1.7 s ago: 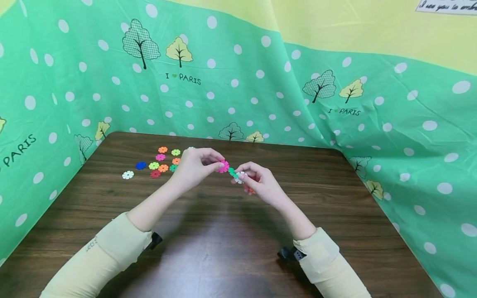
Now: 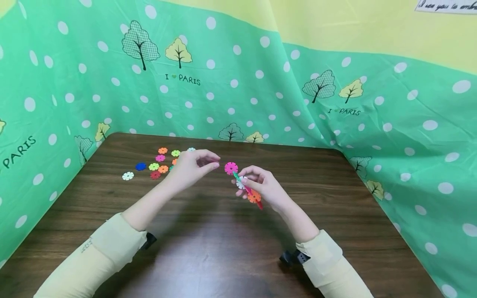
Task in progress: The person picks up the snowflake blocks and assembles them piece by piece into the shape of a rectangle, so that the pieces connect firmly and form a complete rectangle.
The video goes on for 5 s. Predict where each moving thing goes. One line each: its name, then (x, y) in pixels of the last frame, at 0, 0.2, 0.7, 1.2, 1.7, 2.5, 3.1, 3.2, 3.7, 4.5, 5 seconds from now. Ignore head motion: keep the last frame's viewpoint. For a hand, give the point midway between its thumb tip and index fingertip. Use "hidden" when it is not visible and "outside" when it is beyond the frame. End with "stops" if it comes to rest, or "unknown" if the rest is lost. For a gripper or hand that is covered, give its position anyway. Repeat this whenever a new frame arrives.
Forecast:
green snowflake block: (174, 169) (174, 169) (174, 169) (174, 169) (174, 171) (173, 171) (180, 165) (182, 164) (194, 162) (212, 162) (218, 168)
left hand: (226, 164) (214, 163) (190, 163) (182, 169) (183, 173) (185, 172) (191, 162) (193, 161) (203, 158) (221, 159) (227, 164)
right hand: (246, 180) (249, 179) (249, 178) (247, 183) (246, 185) (249, 183) (250, 179) (250, 180) (249, 180) (241, 179) (237, 179)

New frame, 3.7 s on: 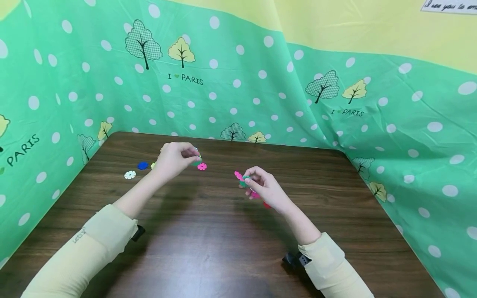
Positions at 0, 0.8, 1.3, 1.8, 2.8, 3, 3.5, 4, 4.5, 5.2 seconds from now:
multicolored snowflake block chain: (254, 195) (247, 192) (244, 193) (245, 196) (244, 195) (246, 196) (249, 198) (252, 197) (249, 193) (248, 193)
pink snowflake block: (238, 176) (232, 174) (227, 176) (228, 180) (236, 175) (241, 174) (250, 173) stops
green snowflake block: (197, 162) (215, 163) (221, 169) (223, 174) (233, 166) (239, 164) (250, 164) stops
left hand: (206, 158) (224, 159) (229, 165) (232, 170) (227, 161) (219, 160) (191, 160) (168, 162) (161, 166) (164, 174)
right hand: (251, 181) (243, 180) (239, 180) (239, 184) (246, 177) (250, 172) (256, 169) stops

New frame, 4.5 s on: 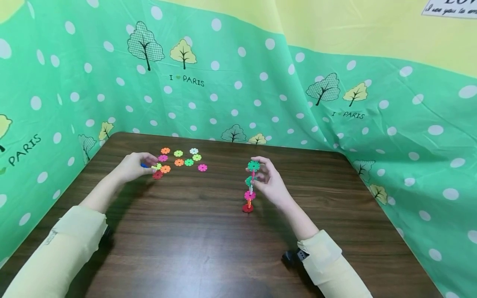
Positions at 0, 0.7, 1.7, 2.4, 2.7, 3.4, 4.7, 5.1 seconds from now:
multicolored snowflake block chain: (250, 195) (248, 195) (246, 193) (246, 194) (246, 196) (245, 196) (240, 190) (240, 190)
pink snowflake block: (253, 175) (251, 175) (251, 174) (249, 178) (249, 180) (248, 183) hidden hidden
green snowflake block: (253, 166) (252, 167) (253, 167) (249, 172) (249, 173) (248, 175) (243, 177) (242, 177)
red snowflake block: (157, 175) (158, 175) (159, 171) (177, 165) (185, 164) (212, 166) (234, 178) (234, 180)
left hand: (162, 166) (165, 174) (165, 168) (184, 163) (192, 161) (217, 162) (239, 172) (240, 175)
right hand: (258, 170) (257, 171) (259, 165) (257, 174) (257, 175) (256, 178) (250, 178) (250, 180)

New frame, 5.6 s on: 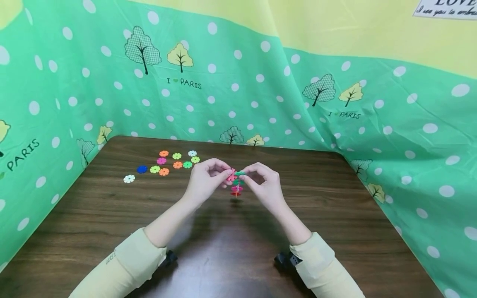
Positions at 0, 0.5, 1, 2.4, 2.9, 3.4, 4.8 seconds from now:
pink snowflake block: (201, 169) (201, 169) (201, 169) (200, 172) (197, 174) (199, 169) (216, 167)
left hand: (239, 171) (231, 167) (214, 164) (209, 173) (205, 176) (207, 172) (224, 168)

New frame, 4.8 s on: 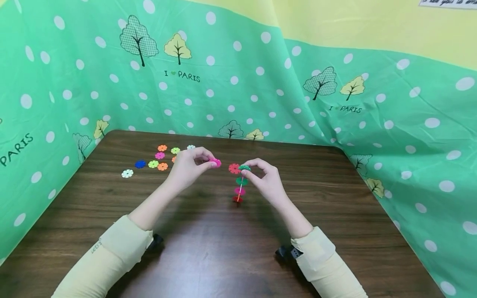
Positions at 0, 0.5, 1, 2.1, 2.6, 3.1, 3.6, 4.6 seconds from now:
multicolored snowflake block chain: (240, 190) (240, 190) (240, 190) (239, 189) (238, 190) (238, 189) (248, 191) (251, 189)
green snowflake block: (244, 168) (244, 168) (244, 170) (246, 170) (245, 171) (246, 173) (254, 167) (256, 169)
red snowflake block: (235, 169) (234, 170) (235, 172) (236, 172) (235, 171) (236, 172) (244, 169) (246, 169)
pink snowflake block: (215, 163) (222, 167) (227, 169) (228, 169) (226, 169) (228, 168) (235, 166) (237, 169)
left hand: (223, 164) (228, 168) (233, 169) (235, 170) (233, 170) (230, 168) (203, 164) (150, 167)

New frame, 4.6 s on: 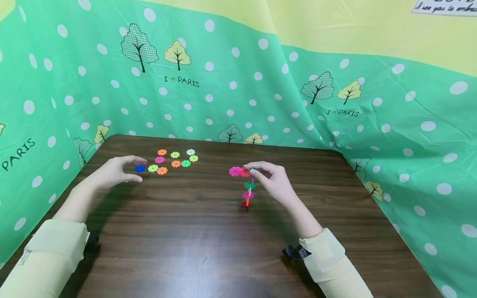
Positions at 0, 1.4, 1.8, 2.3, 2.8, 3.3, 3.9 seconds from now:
white snowflake block: hidden (127, 176) (137, 169) (151, 161) (165, 155) (183, 153) (202, 159)
left hand: (150, 171) (138, 175) (145, 169) (160, 160) (174, 153) (190, 151) (208, 158)

